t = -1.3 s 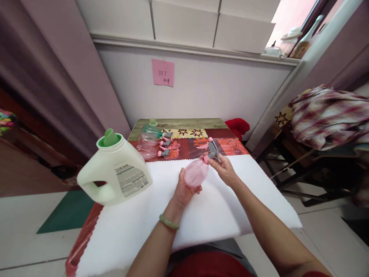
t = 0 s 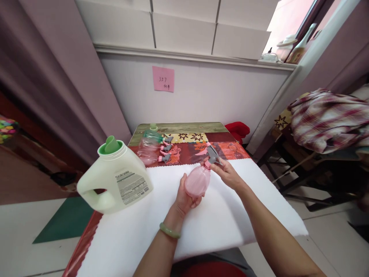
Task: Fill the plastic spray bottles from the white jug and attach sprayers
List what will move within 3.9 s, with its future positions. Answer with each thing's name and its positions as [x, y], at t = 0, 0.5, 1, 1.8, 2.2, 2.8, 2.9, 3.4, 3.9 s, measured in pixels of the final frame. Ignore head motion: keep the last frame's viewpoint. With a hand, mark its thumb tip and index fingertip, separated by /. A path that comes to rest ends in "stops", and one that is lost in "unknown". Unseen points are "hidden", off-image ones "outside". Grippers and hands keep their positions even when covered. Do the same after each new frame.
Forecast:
pink translucent spray bottle: [198, 181] [198, 181] [199, 180] [199, 180] [200, 180] [201, 180] [203, 180] [202, 178] [205, 179]
grey and pink trigger sprayer head: [211, 153] [211, 153] [212, 153] [214, 153] [213, 153] [214, 153] [216, 154] [221, 157] [227, 159]
left hand: [186, 174]/[205, 185] [185, 175]/[204, 183] [185, 174]/[205, 184] [186, 174]/[205, 184] [186, 174]/[205, 186] [190, 175]/[204, 179] [195, 178]/[203, 177] [199, 183]/[203, 174] [203, 188]/[200, 173]
right hand: [210, 165]/[204, 162] [208, 164]/[205, 164] [210, 163]/[204, 162] [213, 160]/[206, 162] [211, 161]/[206, 164] [212, 160]/[207, 163] [213, 160]/[208, 163] [215, 164]/[209, 164] [221, 163]/[215, 164]

